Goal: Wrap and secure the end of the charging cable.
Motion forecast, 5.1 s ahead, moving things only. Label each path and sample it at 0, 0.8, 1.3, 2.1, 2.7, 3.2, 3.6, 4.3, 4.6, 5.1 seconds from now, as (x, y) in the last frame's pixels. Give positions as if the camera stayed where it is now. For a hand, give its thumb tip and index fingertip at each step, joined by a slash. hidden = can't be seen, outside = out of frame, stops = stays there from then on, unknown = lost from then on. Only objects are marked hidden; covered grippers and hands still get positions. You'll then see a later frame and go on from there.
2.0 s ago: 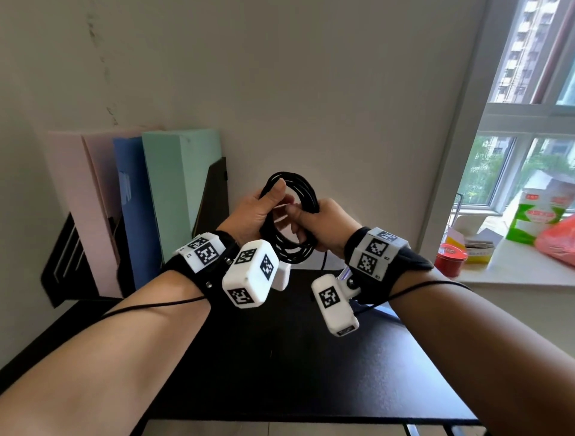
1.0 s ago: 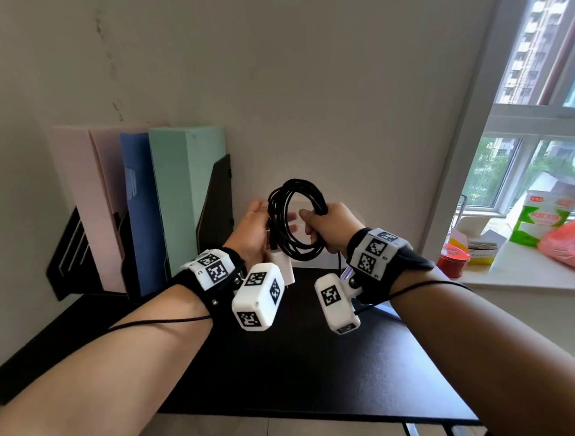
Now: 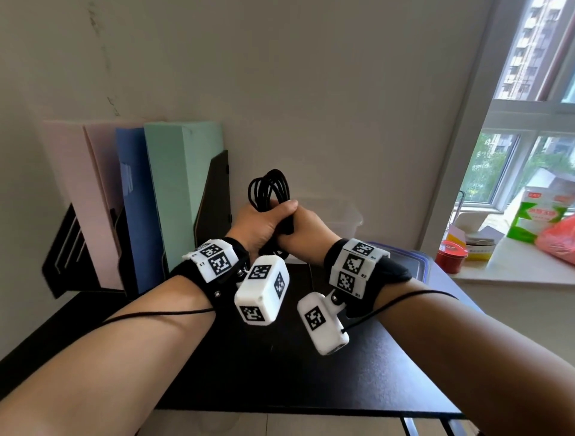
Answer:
black charging cable with white plug: (272, 211) (262, 212) (290, 218) (288, 214) (285, 217) (285, 216) (294, 216) (284, 218) (287, 220) (289, 219)
left hand: (296, 201)/(294, 204) (274, 204)/(274, 214) (293, 232)/(292, 229) (311, 213)/(293, 206) (302, 202)/(298, 217) (299, 202)/(296, 209) (298, 214)/(290, 203) (290, 210)/(287, 199) (296, 209)/(295, 200) (300, 208)/(305, 216)
right hand: (274, 231)/(264, 210) (303, 214)/(300, 216) (284, 203)/(289, 201) (304, 210)/(308, 204) (317, 210)/(309, 211) (308, 213)/(306, 210) (293, 208)/(296, 207) (288, 202)/(292, 192) (298, 203)/(297, 205) (306, 203)/(297, 200)

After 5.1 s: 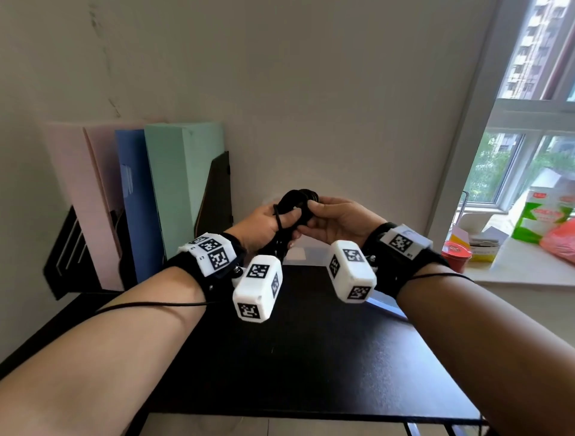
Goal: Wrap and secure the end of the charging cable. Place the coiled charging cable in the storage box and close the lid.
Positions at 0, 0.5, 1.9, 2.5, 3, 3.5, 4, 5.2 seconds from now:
black charging cable with white plug: (289, 220) (286, 222) (290, 233) (296, 256) (295, 261) (293, 252) (292, 242) (318, 194)
left hand: (301, 209)/(305, 218) (296, 199)/(311, 207) (300, 207)/(304, 221) (302, 225)/(304, 216) (293, 236)/(293, 222) (314, 241)/(310, 225) (313, 247)/(291, 212) (294, 199)/(285, 201)
right hand: (307, 204)/(298, 202) (307, 189)/(304, 198) (299, 222)/(292, 228) (300, 227)/(304, 241) (300, 220)/(300, 229) (295, 209)/(300, 224) (306, 207)/(304, 220) (344, 202)/(348, 209)

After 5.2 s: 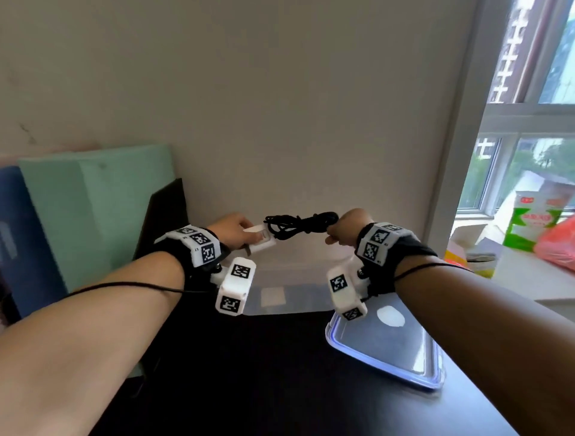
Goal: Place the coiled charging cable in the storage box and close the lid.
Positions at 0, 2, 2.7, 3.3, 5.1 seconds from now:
black charging cable with white plug: (295, 226) (303, 299) stops
clear box lid with blue rim: (386, 328) (375, 306) (365, 237) (291, 216) (290, 242)
left hand: (265, 235)/(255, 236) (394, 347)/(378, 340) (333, 246)/(336, 253) (228, 221)/(232, 221) (231, 252)/(231, 253)
right hand: (326, 233)/(332, 242) (428, 346)/(437, 340) (434, 221)/(437, 245) (347, 228)/(351, 229) (346, 247)/(342, 248)

